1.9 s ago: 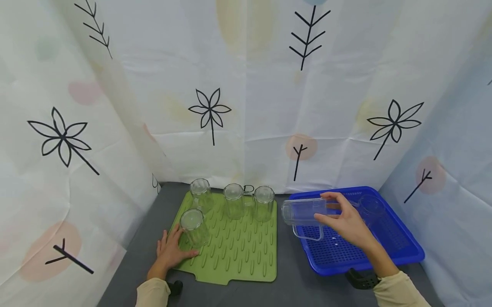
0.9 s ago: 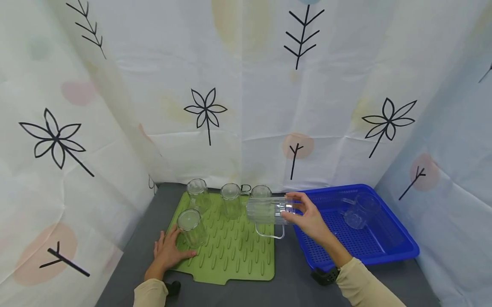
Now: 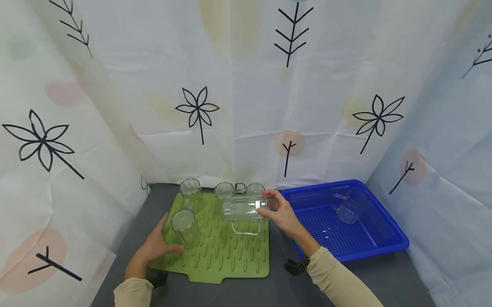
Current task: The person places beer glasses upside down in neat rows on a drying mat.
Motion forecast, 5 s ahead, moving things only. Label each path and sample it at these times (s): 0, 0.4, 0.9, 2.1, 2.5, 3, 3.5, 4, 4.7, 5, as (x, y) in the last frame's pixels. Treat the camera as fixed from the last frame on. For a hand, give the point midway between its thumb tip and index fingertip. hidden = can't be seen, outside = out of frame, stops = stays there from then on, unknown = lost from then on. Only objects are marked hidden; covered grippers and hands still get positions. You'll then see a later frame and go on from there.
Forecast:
clear glass beer mug: (246, 209) (240, 212) (233, 211) (229, 214) (227, 217) (224, 218) (220, 218) (221, 224) (221, 227) (220, 228)
left hand: (172, 232) (174, 218) (206, 204) (223, 209) (224, 209) (227, 212) (227, 214) (231, 220) stops
right hand: (258, 203) (252, 205) (248, 206) (242, 209) (239, 215) (248, 213) (257, 211) unknown

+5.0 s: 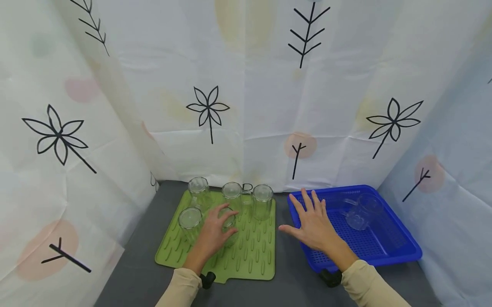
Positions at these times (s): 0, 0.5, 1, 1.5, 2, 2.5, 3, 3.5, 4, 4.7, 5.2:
left hand: (236, 222) (230, 215) (207, 210) (187, 218) (182, 228) (182, 236) (185, 241) stops
right hand: (285, 212) (302, 208) (317, 203) (339, 202) (353, 198) (358, 198) (358, 199) (360, 202) (360, 203) (356, 204) (354, 204)

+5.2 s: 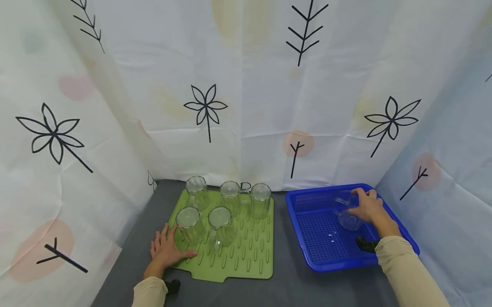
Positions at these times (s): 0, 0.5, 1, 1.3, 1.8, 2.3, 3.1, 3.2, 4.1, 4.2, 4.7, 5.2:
clear glass beer mug: (355, 211) (348, 211) (335, 207) (323, 205) (303, 201) (284, 199) (272, 207) (270, 208) (263, 209) (261, 209) stops
left hand: (184, 240) (184, 239) (183, 240) (184, 240) (183, 240) (184, 240) (176, 236) (173, 234) (211, 197) (220, 195) (242, 188) (241, 189)
right hand: (351, 203) (345, 204) (334, 200) (328, 197) (315, 194) (297, 196) (283, 205) (282, 206) (278, 209) (277, 209) (277, 210) (271, 210)

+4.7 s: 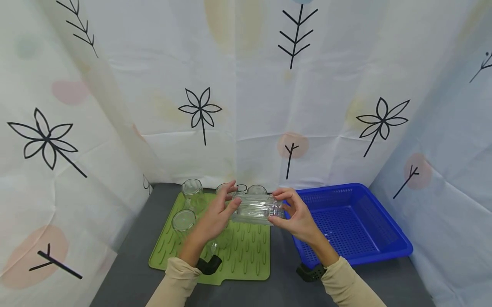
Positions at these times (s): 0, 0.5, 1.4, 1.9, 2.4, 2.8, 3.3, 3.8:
clear glass beer mug: (255, 209) (253, 210) (251, 215) (250, 220) (254, 231) (255, 234) stops
left hand: (237, 190) (236, 191) (247, 197) (258, 210) (266, 223) (265, 226) stops
right hand: (272, 210) (266, 211) (274, 208) (281, 196) (281, 195) (281, 197) (281, 199) (280, 202)

